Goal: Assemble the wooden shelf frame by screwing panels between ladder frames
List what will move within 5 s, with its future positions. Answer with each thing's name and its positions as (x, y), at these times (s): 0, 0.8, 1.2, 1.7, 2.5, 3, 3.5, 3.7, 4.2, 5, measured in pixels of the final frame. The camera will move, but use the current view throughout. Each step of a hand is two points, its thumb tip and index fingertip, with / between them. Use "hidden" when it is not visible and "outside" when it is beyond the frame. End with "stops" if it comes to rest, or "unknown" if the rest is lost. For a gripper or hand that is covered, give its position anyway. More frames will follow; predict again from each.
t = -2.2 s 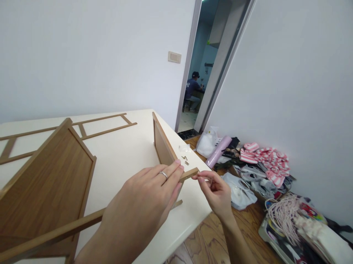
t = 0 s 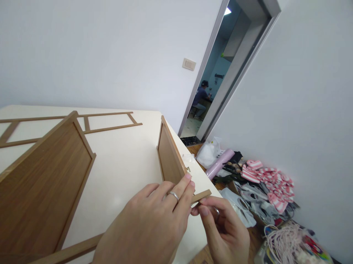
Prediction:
small silver hex key: (195, 205) hidden hidden hidden hidden hidden (221, 227) (215, 225) (206, 211) (218, 222)
wooden ladder frame: (95, 243) (70, 247) (87, 238) (113, 233) (118, 242) (126, 238) (127, 236) (126, 238) (120, 239) (122, 239)
left hand: (176, 208)/(190, 195) (176, 200)/(190, 195) (187, 180)/(183, 185) (183, 180)/(180, 186) (187, 190)/(195, 195) (187, 189)/(197, 197) (188, 192)/(196, 198) (188, 193)/(195, 197) (186, 194)/(193, 193) (187, 193)/(193, 191)
right hand: (201, 207)/(199, 204) (197, 199)/(194, 196) (195, 196)/(194, 195) (192, 201)/(193, 198) (197, 203)/(195, 193) (196, 205)/(193, 190) (229, 231)/(224, 231) (203, 223)/(209, 216) (199, 207)/(201, 207) (222, 228)/(216, 214)

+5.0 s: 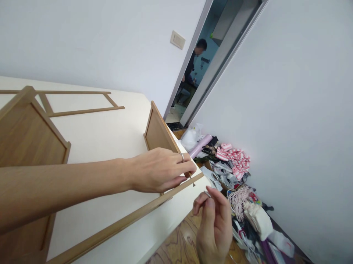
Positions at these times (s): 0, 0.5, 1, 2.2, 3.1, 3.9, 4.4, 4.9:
small silver hex key: (208, 195) (206, 197) (199, 196) (197, 192) stops
left hand: (182, 176)/(187, 174) (183, 176)/(195, 174) (185, 177)/(197, 176) stops
right hand: (211, 199)/(207, 190) (206, 203)/(207, 196) (201, 200)/(199, 198) (198, 195)/(197, 195) stops

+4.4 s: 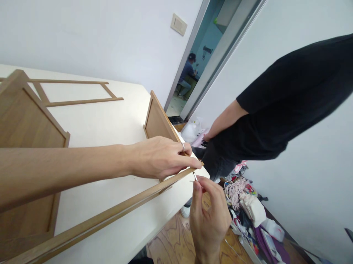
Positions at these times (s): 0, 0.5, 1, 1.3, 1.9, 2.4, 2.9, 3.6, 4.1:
small silver hex key: (195, 180) (196, 179) (187, 188) (187, 187) (196, 180) (207, 176) (199, 181) (193, 182) (188, 185)
left hand: (184, 166)/(196, 166) (184, 165)/(197, 165) (183, 165)/(189, 163) stops
right hand: (197, 184)/(196, 182) (197, 183)/(196, 182) (193, 185)/(195, 180) (188, 189)/(195, 177) (194, 182)/(194, 178) (199, 176)/(213, 168) (192, 179)/(202, 175) (192, 179)/(189, 188) (188, 182)/(195, 180)

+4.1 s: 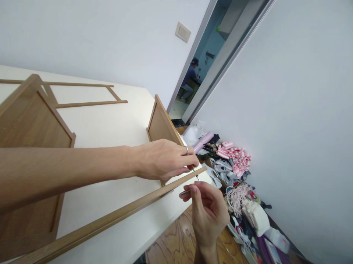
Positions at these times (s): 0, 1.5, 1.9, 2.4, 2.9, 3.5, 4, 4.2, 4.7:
small silver hex key: (191, 188) (206, 184) (200, 183) (199, 183) (197, 184) (193, 187) (191, 190) stops
right hand: (191, 185)/(198, 184) (197, 182)/(210, 176) (198, 182)/(200, 181) (197, 183)/(191, 191) (197, 182)/(190, 187) (199, 182)/(189, 190) (192, 184)/(194, 184) (181, 193)/(195, 181) (177, 194)/(194, 179)

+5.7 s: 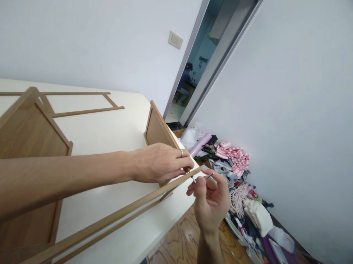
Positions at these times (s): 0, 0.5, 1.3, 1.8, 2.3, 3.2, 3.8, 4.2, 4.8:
small silver hex key: (204, 178) (204, 179) (197, 183) (195, 183) (195, 185) (192, 190) (191, 192) (195, 190) (201, 186)
left hand: (183, 170)/(189, 169) (182, 170)/(189, 169) (182, 169)/(189, 169) (182, 169)/(189, 169) (184, 170)/(190, 170) (179, 169)/(196, 173) (184, 170)/(188, 170) stops
right hand: (198, 177)/(202, 171) (200, 178)/(213, 168) (193, 182)/(195, 178) (189, 187)/(184, 183) (187, 189)/(182, 187) (179, 196)/(176, 194) (178, 198)/(184, 206) (187, 190)/(191, 190) (201, 182)/(204, 181)

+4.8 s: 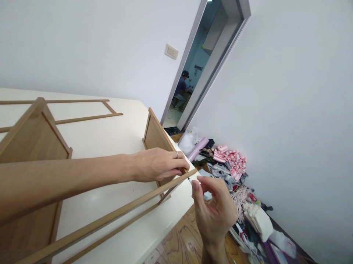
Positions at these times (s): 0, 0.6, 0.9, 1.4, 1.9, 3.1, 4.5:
small silver hex key: (194, 184) (198, 183) (196, 184) (192, 185) (190, 188) (188, 189) (192, 184)
right hand: (195, 181)/(197, 179) (205, 176)/(205, 173) (202, 180)/(202, 177) (192, 188)/(191, 183) (181, 194)/(177, 192) (175, 192)/(180, 197) (194, 185)/(192, 180)

